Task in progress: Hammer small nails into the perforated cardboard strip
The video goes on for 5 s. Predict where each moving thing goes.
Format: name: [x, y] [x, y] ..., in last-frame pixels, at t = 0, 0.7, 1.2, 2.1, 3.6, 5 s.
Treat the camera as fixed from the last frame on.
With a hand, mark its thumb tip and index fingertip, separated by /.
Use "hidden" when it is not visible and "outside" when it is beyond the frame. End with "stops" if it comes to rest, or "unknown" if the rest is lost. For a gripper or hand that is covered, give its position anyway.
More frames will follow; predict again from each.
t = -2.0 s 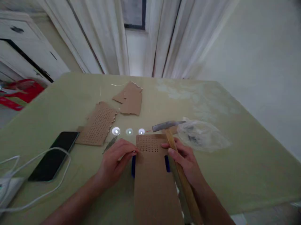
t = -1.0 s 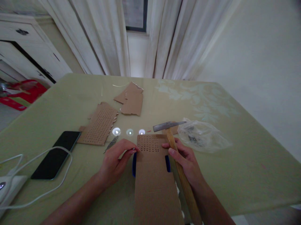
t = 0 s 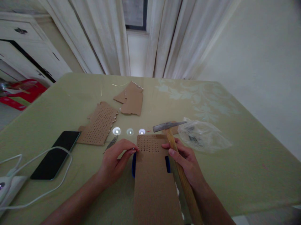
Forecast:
wooden-handled hammer: [177, 159] [177, 159] [195, 144] [167, 156] [175, 155] [188, 143]
left hand: [132, 148]/[136, 150] [132, 149]/[137, 152] [134, 150]/[139, 153] [136, 150]/[140, 153] [137, 151]/[141, 155] [145, 172]/[144, 136]
right hand: [168, 149]/[163, 146] [169, 149]/[163, 146] [190, 142]/[185, 144] [169, 164]/[172, 170] [169, 162]/[174, 169] [182, 147]/[186, 158]

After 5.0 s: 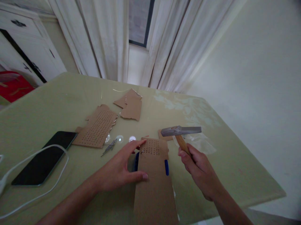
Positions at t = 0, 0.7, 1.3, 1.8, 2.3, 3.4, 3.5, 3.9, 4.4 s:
wooden-handled hammer: [184, 146] [171, 152] [171, 156] [168, 155] [168, 153] [165, 160] [165, 158] [166, 158] [187, 142]
left hand: [145, 174]/[146, 140] [144, 171]/[145, 140] [147, 174]/[146, 142] [146, 173]/[147, 141] [146, 173]/[147, 142] [146, 171]/[145, 138] [146, 171]/[145, 138] [145, 171]/[145, 138] [141, 165]/[141, 136]
right hand: [179, 150]/[182, 160] [168, 156]/[173, 164] [168, 161]/[173, 169] [167, 160]/[171, 167] [165, 159]/[170, 167] [162, 164]/[164, 169] [162, 162]/[167, 171] [164, 162]/[169, 171] [188, 138]/[177, 139]

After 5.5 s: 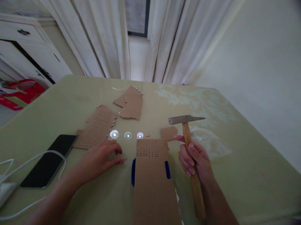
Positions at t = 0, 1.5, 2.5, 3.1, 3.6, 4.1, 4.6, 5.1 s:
wooden-handled hammer: [190, 153] [189, 156] [188, 156] [187, 157] [185, 157] [175, 161] [179, 164] [169, 166]
small metal nail: hidden [135, 154] [135, 154] [136, 154] [138, 155] [141, 154] stops
left hand: [120, 156]/[118, 155] [135, 153]/[138, 155] [135, 153]/[140, 155] [135, 154]/[141, 156] [136, 154]/[140, 157] [138, 155]/[142, 157] stops
right hand: [188, 144]/[177, 138] [185, 148]/[171, 141] [185, 148]/[171, 142] [184, 149]/[170, 142] [180, 149]/[169, 143] [172, 172]/[172, 175] [173, 177]/[174, 181] [169, 179]/[170, 184]

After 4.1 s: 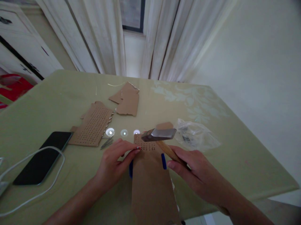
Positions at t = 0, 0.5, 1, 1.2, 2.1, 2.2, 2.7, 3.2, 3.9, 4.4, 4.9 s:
wooden-handled hammer: [170, 152] [174, 154] [165, 157] [168, 155] [167, 155] [163, 158] [163, 157] [162, 158] [177, 141] [174, 138] [173, 140]
small metal nail: hidden hidden hidden hidden hidden hidden hidden hidden hidden [115, 131] [133, 143]
left hand: [136, 148]/[139, 150] [137, 149]/[140, 150] [137, 148]/[139, 152] [138, 149]/[140, 151] [138, 150]/[141, 150] [141, 154]/[141, 149] [141, 155]/[141, 138] [142, 156]/[141, 138] [106, 137]/[106, 140] [114, 133]/[114, 132] [136, 144]/[138, 144]
right hand: [168, 162]/[168, 165] [169, 166]/[169, 170] [165, 168]/[166, 173] [166, 167]/[168, 173] [164, 167]/[168, 173] [162, 168]/[167, 174] [160, 164]/[165, 172] [160, 166]/[164, 174] [173, 130]/[165, 128] [170, 128]/[164, 126] [169, 128]/[163, 126]

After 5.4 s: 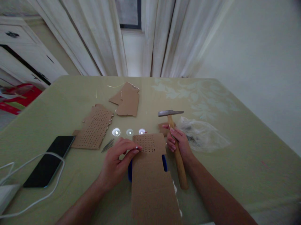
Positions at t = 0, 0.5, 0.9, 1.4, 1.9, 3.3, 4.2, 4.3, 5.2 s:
wooden-handled hammer: [174, 141] [175, 141] [175, 141] [175, 141] [174, 141] [174, 141] [171, 152] [169, 153] [177, 155]
small metal nail: [138, 148] [139, 148] [139, 149] [139, 149] [139, 149] [140, 150] [145, 150] [144, 150] [147, 149]
left hand: [136, 148]/[140, 150] [136, 149]/[141, 150] [137, 149]/[141, 150] [136, 149]/[141, 151] [137, 149]/[141, 151] [136, 150]/[142, 152] [139, 149]/[143, 152] [139, 149]/[144, 152] [141, 150]/[147, 151]
right hand: [170, 128]/[164, 127] [169, 129]/[163, 127] [169, 129]/[163, 128] [169, 129]/[163, 128] [169, 129]/[163, 127] [169, 129]/[163, 127] [168, 164]/[178, 173] [168, 163]/[177, 174] [172, 170]/[179, 179]

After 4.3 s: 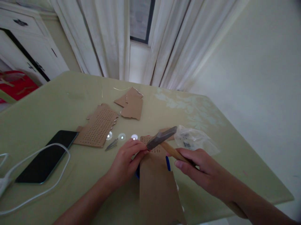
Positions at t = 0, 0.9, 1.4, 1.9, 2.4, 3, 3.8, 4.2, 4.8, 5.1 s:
wooden-handled hammer: [174, 153] [183, 154] [174, 159] [174, 161] [167, 163] [183, 144] [176, 145] stops
small metal nail: hidden hidden hidden hidden hidden hidden hidden [121, 137] [143, 149] [144, 151]
left hand: [145, 149]/[149, 152] [147, 150]/[152, 152] [147, 150]/[151, 153] [150, 159]/[152, 145] [150, 159]/[152, 143] [150, 149]/[151, 142] [111, 146]/[109, 147] [119, 140]/[119, 143] [142, 150]/[145, 150] [142, 150]/[148, 150]
right hand: [175, 161]/[181, 171] [179, 166]/[183, 175] [174, 168]/[180, 178] [171, 169]/[173, 176] [167, 172]/[172, 180] [181, 133]/[173, 131] [174, 136]/[167, 134] stops

